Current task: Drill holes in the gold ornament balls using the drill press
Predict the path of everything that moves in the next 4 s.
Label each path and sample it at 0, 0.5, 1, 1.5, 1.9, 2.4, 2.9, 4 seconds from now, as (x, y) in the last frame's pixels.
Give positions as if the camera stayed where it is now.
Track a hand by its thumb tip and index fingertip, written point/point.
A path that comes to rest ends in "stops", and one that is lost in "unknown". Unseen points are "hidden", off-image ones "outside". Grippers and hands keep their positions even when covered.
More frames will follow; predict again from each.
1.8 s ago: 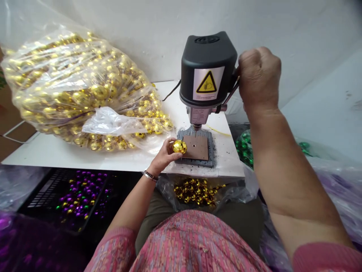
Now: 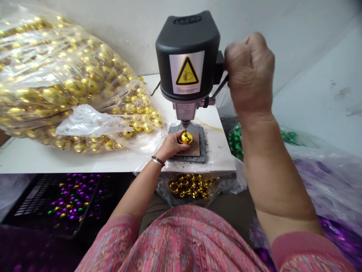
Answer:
drill press lever with red knob: (225, 82) (220, 115) (216, 118) (217, 117) (224, 91) (222, 94) (222, 95) (220, 84)
gold ornament ball: (186, 138) (187, 139) (187, 139) (188, 138) (187, 148) hidden hidden hidden
gold ornament ball: hidden hidden hidden hidden hidden (143, 133) (152, 139) (178, 138)
left hand: (188, 147)/(188, 131) (188, 147)/(187, 131) (189, 147)/(188, 131) (189, 147)/(188, 131) (185, 156)/(187, 140) (144, 132)/(146, 128) (157, 142)/(151, 128) (183, 140)/(178, 132)
right hand: (230, 42)/(242, 60) (221, 119)/(220, 124) (216, 123)/(217, 127) (219, 119)/(220, 126) (238, 45)/(235, 76) (236, 58)/(233, 83) (235, 56)/(238, 83) (226, 24)/(236, 49)

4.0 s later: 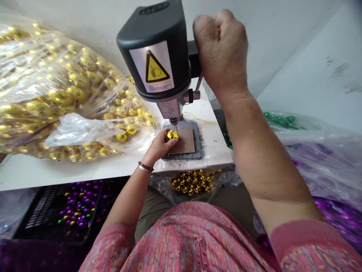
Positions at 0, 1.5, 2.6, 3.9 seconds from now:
drill press lever with red knob: (201, 77) (202, 112) (206, 89) (204, 72)
gold ornament ball: (172, 137) (181, 136) (183, 154) hidden
left hand: (177, 139)/(172, 130) (184, 144)/(182, 131) (185, 166)/(183, 145) (169, 138)/(167, 134)
right hand: (198, 10)/(211, 37) (203, 118)/(203, 120) (211, 64)/(214, 79) (208, 26)/(210, 47)

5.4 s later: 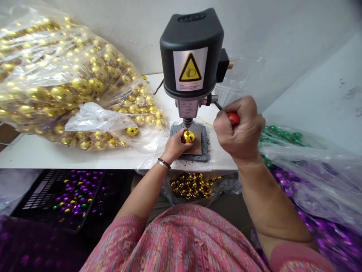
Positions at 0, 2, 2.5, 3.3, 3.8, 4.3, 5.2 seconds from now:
drill press lever with red knob: (223, 110) (228, 89) (226, 91) (225, 93) (225, 94) (223, 102) (219, 116)
gold ornament ball: hidden hidden (161, 140) (186, 139) (189, 138) (187, 138) (185, 138)
left hand: (191, 144)/(187, 129) (138, 130)/(136, 128) (166, 139)/(167, 134) (185, 145)/(185, 131) (188, 144)/(188, 130) (191, 144)/(189, 129) (191, 145)/(190, 131)
right hand: (221, 110)/(225, 117) (236, 61)/(234, 77) (231, 64)/(238, 78) (225, 63)/(240, 80) (229, 65)/(239, 85) (223, 94)/(231, 103) (220, 122)/(221, 122)

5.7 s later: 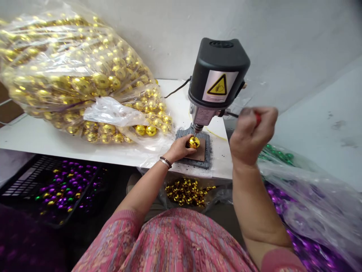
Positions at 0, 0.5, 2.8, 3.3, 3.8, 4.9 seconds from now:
drill press lever with red knob: (239, 116) (240, 111) hidden (237, 97) (237, 97) (242, 96)
gold ornament ball: (194, 143) (188, 188) hidden hidden hidden hidden
gold ornament ball: (151, 131) (151, 132) (162, 144) (181, 146) (189, 137) (196, 142)
left hand: (194, 150)/(195, 136) (157, 135)/(160, 131) (157, 145)/(161, 136) (183, 148)/(179, 141) (189, 139)/(186, 133) (194, 150)/(192, 135)
right hand: (245, 109)/(243, 118) (253, 95)/(250, 106) unknown

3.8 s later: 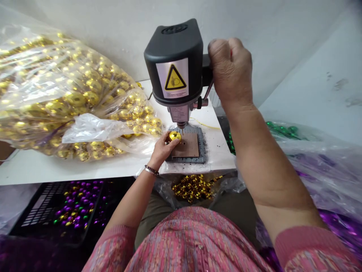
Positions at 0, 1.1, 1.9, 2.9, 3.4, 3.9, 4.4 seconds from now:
drill press lever with red knob: (210, 86) (213, 84) (211, 117) (215, 92) (214, 95) (213, 97) (212, 100)
gold ornament ball: (175, 138) (183, 141) (181, 142) (176, 148) (173, 196) hidden hidden
gold ornament ball: hidden hidden hidden hidden hidden (149, 133) (151, 143)
left hand: (179, 138)/(175, 133) (187, 147)/(183, 133) (187, 148)/(183, 133) (185, 153)/(184, 139) (152, 138)/(154, 135) (154, 131)/(154, 129) (158, 145)/(148, 137)
right hand: (212, 40)/(221, 60) (213, 47)/(227, 66) (211, 123)/(212, 124) (223, 65)/(223, 81) (221, 69)/(223, 85) (217, 80)/(222, 90) (217, 82)/(223, 92)

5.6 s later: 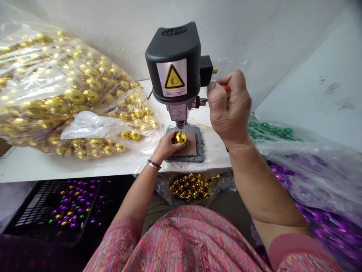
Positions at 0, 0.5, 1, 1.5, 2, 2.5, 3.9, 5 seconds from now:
drill press lever with red knob: (212, 98) (211, 103) (208, 118) (206, 123) (214, 92) (213, 95) (208, 86) (210, 113)
gold ornament ball: (180, 139) (184, 139) (184, 139) (184, 140) (184, 154) hidden hidden hidden
gold ornament ball: (135, 136) (135, 136) (135, 136) (135, 136) (135, 136) (135, 135) (177, 137) (183, 139)
left hand: (183, 144)/(180, 132) (185, 146)/(183, 131) (186, 146)/(185, 133) (186, 146)/(185, 134) (179, 163)/(183, 151) (140, 136)/(137, 135) (181, 141)/(176, 133) (186, 147)/(182, 132)
right hand: (212, 77)/(212, 91) (208, 96)/(213, 104) (207, 123)/(207, 125) (207, 129)/(206, 131) (220, 68)/(219, 82) (218, 72)/(219, 84) (217, 41)/(220, 59) (208, 120)/(209, 119)

